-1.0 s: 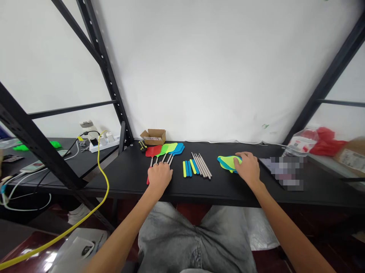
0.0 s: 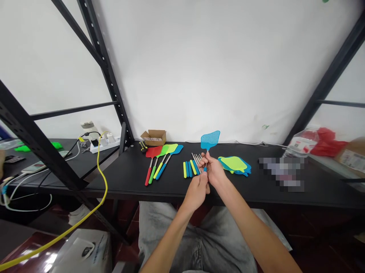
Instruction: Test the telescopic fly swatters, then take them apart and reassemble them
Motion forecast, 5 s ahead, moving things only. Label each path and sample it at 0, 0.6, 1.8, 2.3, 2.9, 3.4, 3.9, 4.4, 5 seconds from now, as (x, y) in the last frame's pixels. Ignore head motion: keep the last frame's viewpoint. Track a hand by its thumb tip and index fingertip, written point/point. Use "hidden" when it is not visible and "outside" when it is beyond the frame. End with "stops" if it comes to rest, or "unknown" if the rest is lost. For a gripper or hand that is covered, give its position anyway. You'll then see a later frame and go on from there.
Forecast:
blue swatter head: (210, 140) (209, 138) (197, 141) (186, 147) (230, 161) (238, 162) stops
blue swatter head: (178, 149) (178, 149) (178, 149) (178, 149) (178, 149) (204, 130) (214, 136) (233, 123) (197, 142)
blue handle grip: (205, 171) (182, 171) stops
blue handle grip: (160, 172) (160, 172) (160, 172) (160, 172) (164, 166) (192, 161) (206, 175) (200, 194) (185, 174)
telescopic metal rod: (207, 157) (219, 170) (216, 179) (210, 170) (208, 168) hidden hidden hidden hidden
telescopic metal rod: (167, 159) (167, 159) (167, 159) (167, 159) (167, 159) (196, 150) (209, 159) (219, 153) (215, 181)
left hand: (207, 173)/(209, 190) (184, 167)/(178, 163) (198, 151)/(198, 160) (192, 155)/(192, 166) (167, 167)/(163, 166) (191, 165)/(186, 166) (209, 172)/(211, 185) (196, 189)/(199, 203) (189, 166)/(188, 164)
right hand: (208, 148)/(205, 153) (214, 151)/(209, 153) (207, 154)/(202, 161) (208, 157)/(207, 155) (239, 158)/(240, 157) (215, 151)/(209, 153) (211, 150)/(208, 155) (222, 137)/(219, 144) (204, 157)/(201, 165)

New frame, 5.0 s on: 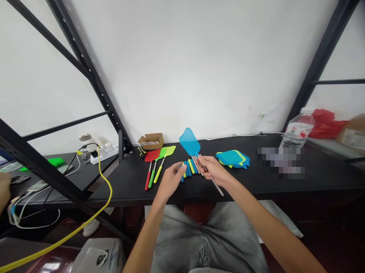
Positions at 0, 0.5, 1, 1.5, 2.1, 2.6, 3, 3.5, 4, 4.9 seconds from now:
blue swatter head: (190, 142) (180, 152) (169, 145) (150, 154) (189, 161) (227, 158) stops
yellow-green swatter head: (169, 151) (169, 151) (169, 151) (169, 151) (169, 151) (169, 151) (201, 135) (208, 129) (195, 135) (166, 142)
yellow-green handle grip: (157, 174) (157, 174) (157, 174) (157, 174) (157, 174) (159, 171) (191, 167) (199, 180) (174, 173) (175, 175)
telescopic metal rod: (212, 179) (209, 196) (196, 171) (212, 166) (211, 165) (209, 165) hidden hidden hidden hidden
telescopic metal rod: (163, 162) (163, 162) (163, 162) (163, 162) (163, 162) (163, 162) (196, 151) (205, 155) (212, 166) (221, 196)
left hand: (185, 167)/(185, 165) (185, 160)/(181, 171) (171, 151)/(173, 159) (162, 158)/(163, 166) (193, 169)/(192, 177) (160, 174)/(156, 178) (193, 171)/(189, 174) (198, 183)/(203, 199) (176, 175)/(170, 169) (176, 146)/(182, 154)
right hand: (198, 156)/(197, 164) (191, 168)/(192, 178) (189, 168)/(192, 177) (203, 152)/(204, 150) (203, 156)/(201, 152) (237, 152)/(238, 148) (199, 150)/(195, 154) (208, 139)/(206, 145) (204, 151)/(201, 152) (206, 173)/(206, 183)

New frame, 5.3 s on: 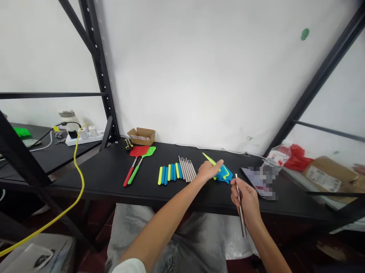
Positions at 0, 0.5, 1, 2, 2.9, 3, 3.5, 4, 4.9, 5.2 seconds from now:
yellow-green swatter head: (212, 161) (218, 168) stops
green swatter head: (151, 151) (151, 151) (151, 151) (184, 135) (220, 135) (202, 136) (173, 152) (136, 150) (148, 161) (146, 162)
green handle grip: (133, 175) (133, 175) (136, 171) (172, 168) (171, 181) (154, 172) (156, 174) stops
telescopic metal rod: (241, 206) (204, 176) hidden hidden hidden hidden (204, 173) (204, 173) hidden hidden
telescopic metal rod: (140, 162) (140, 162) (140, 162) (177, 155) (206, 161) (205, 170) (190, 195) (193, 211) (206, 173) (205, 172)
left hand: (223, 162)/(219, 174) (174, 167)/(173, 171) (140, 172)/(133, 172) (172, 172)/(170, 174) (173, 181)/(175, 193) (161, 176)/(157, 181) (177, 170)/(178, 170) (149, 153)/(158, 155) (158, 165)/(165, 170) (157, 167)/(164, 171)
right hand: (237, 180)/(232, 184) (198, 161)/(198, 166) (200, 163)/(201, 161) (195, 160)/(192, 162) (210, 146)/(203, 151) (204, 154)/(201, 151) (182, 169)/(178, 178) (183, 180)/(181, 190) (198, 162)/(198, 159) (198, 161)/(200, 157)

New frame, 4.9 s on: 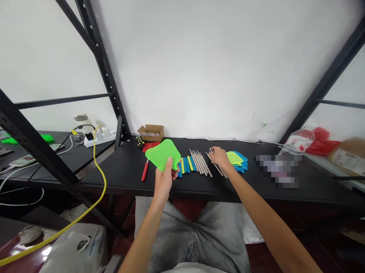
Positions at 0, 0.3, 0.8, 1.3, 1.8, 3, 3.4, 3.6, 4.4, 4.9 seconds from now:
green swatter head: (163, 155) (162, 156) (165, 158) (197, 152) (230, 156) stops
red swatter head: (149, 146) (149, 146) (149, 146) (149, 146) (149, 146) (232, 129) (192, 142) (182, 151) (129, 139) (140, 160)
red handle grip: (145, 171) (145, 171) (145, 171) (145, 171) (145, 168) (161, 164) (168, 168) stops
telescopic metal rod: (148, 158) (148, 158) (148, 158) (148, 158) (148, 158) (238, 162) (212, 184) (202, 199) (227, 177) (215, 163)
left hand: (172, 158)/(178, 162) (172, 160)/(178, 164) (174, 162)/(181, 165) (204, 157)/(207, 167) (148, 167)/(141, 170) (168, 167)/(163, 167) (185, 164)/(187, 164) (186, 160)/(192, 167) (144, 147)/(138, 148) (152, 166)/(148, 169)
right hand: (209, 153)/(209, 150) (210, 152)/(211, 148) (206, 158)/(206, 152) (209, 149)/(206, 147) (240, 152)/(242, 148) (234, 144)/(230, 145) (203, 161)/(201, 169) (192, 171)/(190, 179) (219, 162)/(215, 166) (214, 164)/(211, 155)

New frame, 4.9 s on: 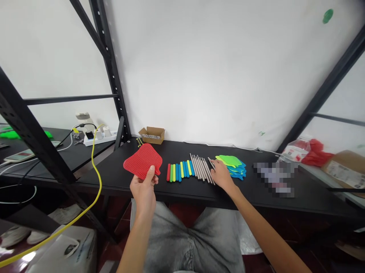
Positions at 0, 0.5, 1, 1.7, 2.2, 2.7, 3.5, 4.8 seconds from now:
red swatter head: (143, 162) (160, 163) (228, 156) (225, 161) stops
left hand: (155, 168)/(150, 170) (170, 171)/(167, 174) (180, 173)/(179, 174) (162, 173)/(164, 175) (174, 179)/(171, 168) (175, 179)/(170, 169) (175, 179)/(171, 170) (168, 176)/(164, 180)
right hand: (214, 169)/(211, 160) (210, 164)/(208, 160) (234, 153)/(234, 148) (218, 162)/(222, 157) (216, 158)/(219, 156) (224, 157)/(226, 152) (226, 165)/(227, 162) (218, 176)/(226, 182)

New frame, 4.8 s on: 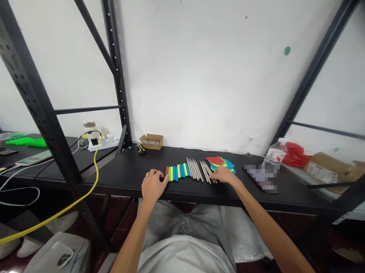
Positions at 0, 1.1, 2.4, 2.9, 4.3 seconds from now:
red handle grip: (167, 172) (166, 170) (167, 165) (171, 164) (173, 166)
telescopic metal rod: (210, 171) (206, 166) (199, 156) (198, 161) (194, 162)
left hand: (166, 175)/(163, 180) (165, 172)/(162, 175) (163, 169)/(163, 166) (166, 164)/(167, 162) (167, 164)/(169, 168)
right hand: (211, 176)/(218, 181) (206, 168)/(207, 173) (202, 154)/(201, 156) (205, 159)/(202, 159) (202, 160)/(200, 162)

